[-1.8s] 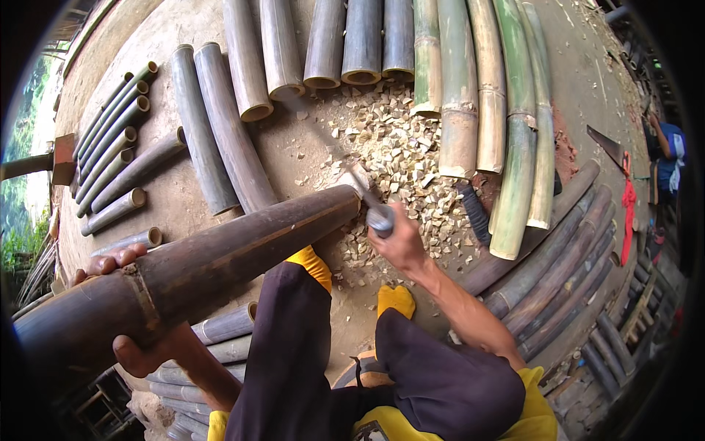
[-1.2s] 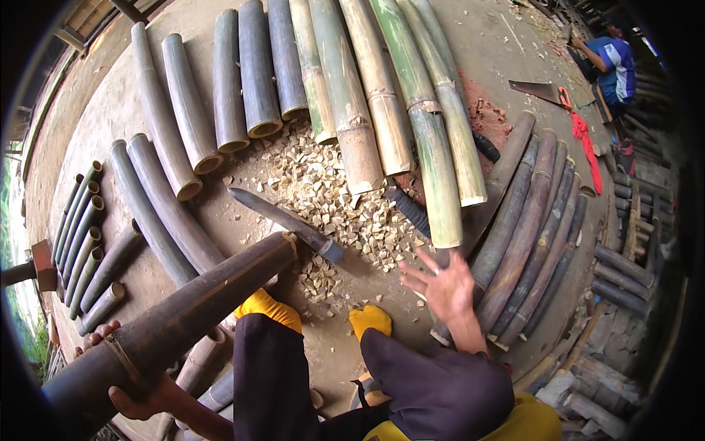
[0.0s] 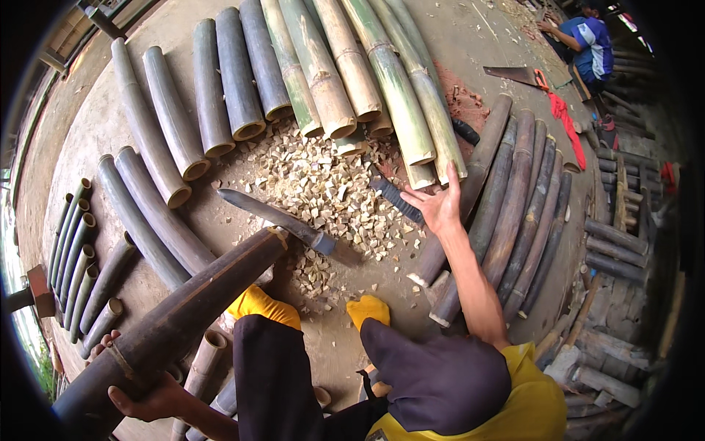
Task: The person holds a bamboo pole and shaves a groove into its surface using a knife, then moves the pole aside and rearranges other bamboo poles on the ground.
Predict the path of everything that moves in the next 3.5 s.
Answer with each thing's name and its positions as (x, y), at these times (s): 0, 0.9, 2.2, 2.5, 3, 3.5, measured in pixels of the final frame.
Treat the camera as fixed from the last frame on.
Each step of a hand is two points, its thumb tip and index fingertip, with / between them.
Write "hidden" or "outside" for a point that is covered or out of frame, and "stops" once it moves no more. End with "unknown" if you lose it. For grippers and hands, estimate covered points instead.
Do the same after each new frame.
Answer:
machete knife: (284, 223) (274, 225) (255, 208) (260, 222) (249, 201) (240, 178)
dark brown bamboo pole with groove: (176, 325) (158, 340) (167, 346) (167, 340) (167, 346) (162, 336)
slim pale green bamboo pole: (427, 94) (339, 87) stops
left hand: (109, 386)/(96, 345) (103, 391)/(85, 357) (138, 429)/(82, 372) (146, 430)/(78, 364) (147, 428)/(72, 369) (104, 405)/(79, 363)
right hand: (451, 166)/(441, 174) (329, 265)/(329, 247) (313, 255)/(313, 236) (321, 254)/(320, 239) (312, 251)/(311, 234) (303, 254)/(308, 233)

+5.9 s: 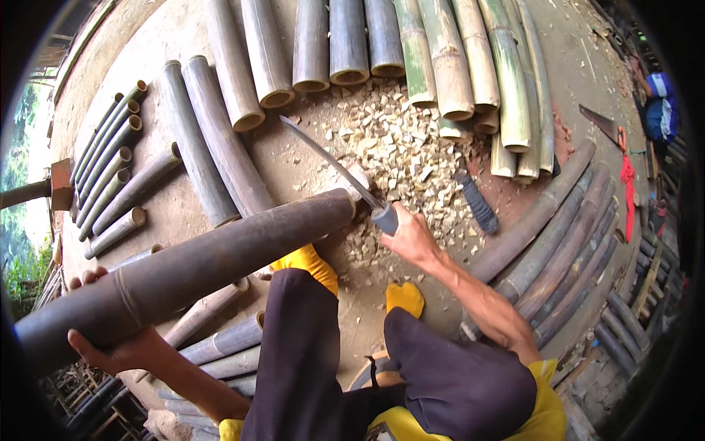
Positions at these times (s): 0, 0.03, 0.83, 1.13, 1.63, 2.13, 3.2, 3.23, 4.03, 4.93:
machete knife: (342, 172) (341, 166) (336, 170) (334, 177) (333, 178) (338, 158) (346, 179) (340, 177) (348, 137) (369, 154)
dark brown bamboo pole with groove: (189, 270) (189, 271) (191, 275) (204, 284) (201, 296) (197, 289) (254, 254) (252, 254) (184, 260) (190, 265)
left hand: (77, 338)/(68, 284) (77, 340)/(66, 285) (76, 347)/(67, 294) (99, 385)/(66, 314) (111, 400)/(68, 333) (96, 390)/(67, 325) (237, 289)/(219, 262) (237, 287)/(222, 261) (117, 278)/(122, 234) (127, 300)/(105, 234)
right hand: (384, 228)/(387, 213) (384, 227)/(388, 210) (380, 232)/(384, 216) (381, 230)/(384, 218) (379, 236)/(380, 219) (376, 236)/(378, 218) (374, 242)/(384, 225) (373, 243)/(385, 227) (368, 243)/(385, 219) (370, 234)/(384, 221)

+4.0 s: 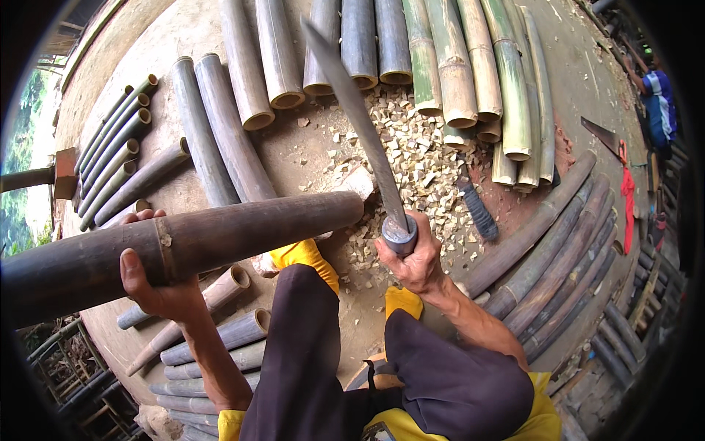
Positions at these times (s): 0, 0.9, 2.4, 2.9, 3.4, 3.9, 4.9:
machete knife: (365, 135) (384, 153) (342, 150) (439, 126) (351, 177) (358, 180) (351, 131)
dark brown bamboo pole with groove: (193, 243) (199, 248) (199, 254) (200, 257) (199, 248) (196, 256) (196, 263)
left hand: (122, 254)/(132, 211) (132, 276)/(115, 210) (127, 316)/(96, 241) (129, 331)/(96, 234) (98, 294)/(82, 241) (108, 309)/(80, 237) (95, 321)/(82, 266)
right hand: (377, 241)/(396, 218) (379, 232)/(394, 221) (378, 232)/(387, 215) (387, 224)/(398, 210) (378, 224)/(388, 210) (392, 234)/(397, 219) (375, 232)/(386, 214)

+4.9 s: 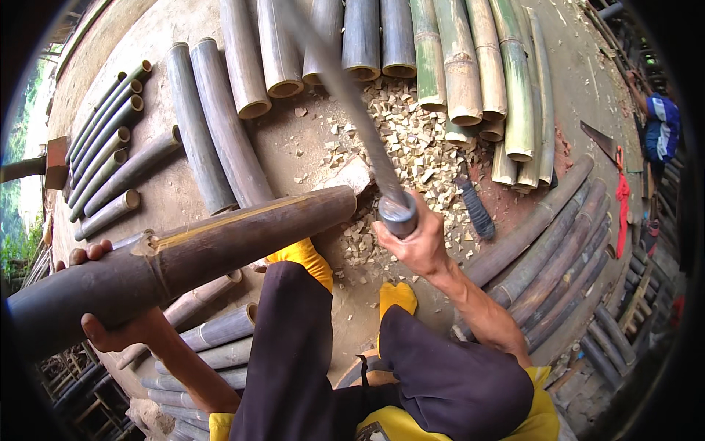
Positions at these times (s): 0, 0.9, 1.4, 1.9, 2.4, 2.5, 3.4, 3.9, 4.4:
machete knife: (358, 121) (393, 148) (366, 162) (343, 169) (357, 135) (401, 112) (348, 166) (354, 174) (361, 185)
dark brown bamboo pole with groove: (189, 256) (193, 257) (193, 236) (189, 256) (191, 266) (192, 271) (190, 275) (324, 108) (534, 216)
left hand: (84, 321)/(69, 259) (85, 336)/(63, 265) (70, 302)/(68, 244) (73, 333)/(60, 271) (79, 351)/(54, 278) (83, 360)/(52, 284) (98, 376)/(51, 273) (322, 285)/(270, 133) (172, 302)/(159, 299)
right hand: (377, 228)/(390, 209) (380, 231)/(394, 216) (397, 222)/(400, 207) (386, 235)/(389, 221) (384, 228)/(392, 211) (384, 230)/(395, 216) (381, 234)/(385, 219) (408, 285)/(432, 235) (501, 305)/(516, 293)

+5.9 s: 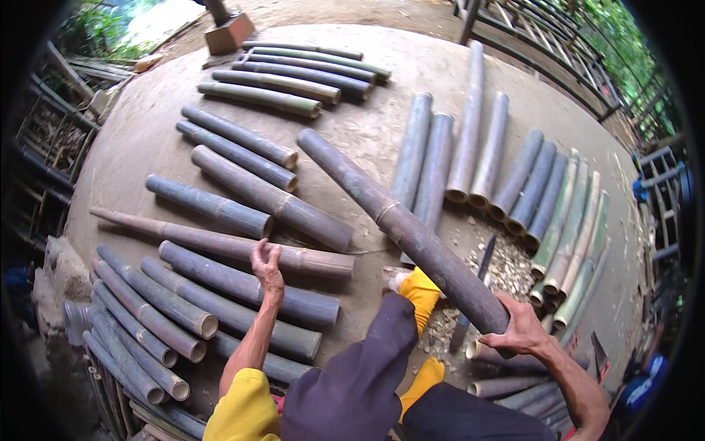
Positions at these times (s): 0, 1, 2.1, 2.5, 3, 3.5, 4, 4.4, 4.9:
machete knife: (481, 276) (481, 276) (489, 263) (466, 269) (490, 266) (472, 275) (474, 263) (472, 258) (501, 264)
dark mottled bamboo pole: (402, 226) (407, 245) (439, 235) (431, 231) (430, 224) (425, 229) (412, 231) (407, 247) (426, 242)
left hand: (279, 247)/(264, 238) (394, 199)/(370, 168) (446, 189)/(424, 169) (436, 193)/(419, 169) (430, 179)/(418, 165) (422, 181)/(413, 166) (405, 187)/(396, 170) (389, 200)/(381, 180) (422, 204)/(410, 177)
right hand: (484, 341)/(490, 298) (466, 366)/(472, 361) (474, 323)/(482, 313) (459, 312)/(461, 310) (478, 320)/(489, 311) (466, 317)/(475, 314) (467, 309)/(477, 304) (471, 304)/(482, 298) (479, 326)/(494, 319)

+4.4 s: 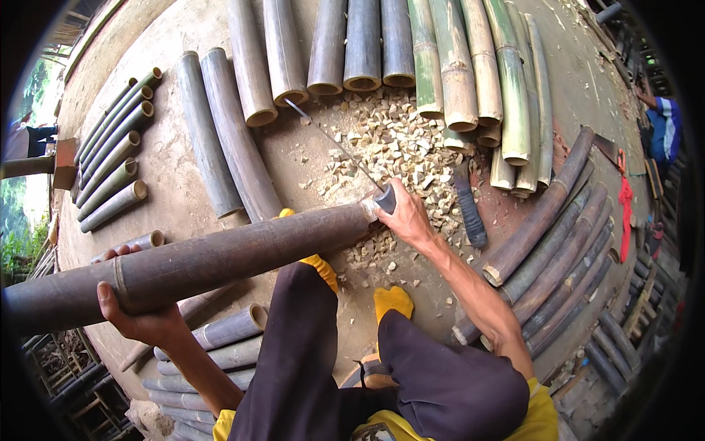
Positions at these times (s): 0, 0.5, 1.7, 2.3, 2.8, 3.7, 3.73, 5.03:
machete knife: (344, 154) (358, 151) (351, 170) (334, 189) (355, 181) (359, 193) (359, 191) (349, 183)
dark mottled bamboo pole: (187, 265) (191, 249) (197, 274) (194, 277) (200, 265) (199, 260) (199, 258) (197, 276)
left hand: (104, 289)/(113, 250) (115, 268)/(120, 226) (133, 323)/(105, 256) (130, 342)/(103, 252) (123, 314)/(106, 259) (118, 306)/(108, 244) (110, 300)/(103, 247) (115, 331)/(90, 263)
right hand: (380, 206)/(389, 191) (381, 249)/(399, 227) (374, 246)/(388, 237) (373, 246)/(382, 233) (374, 242)/(386, 229) (388, 245)/(395, 233) (386, 248)/(394, 234) (380, 253)/(387, 238)

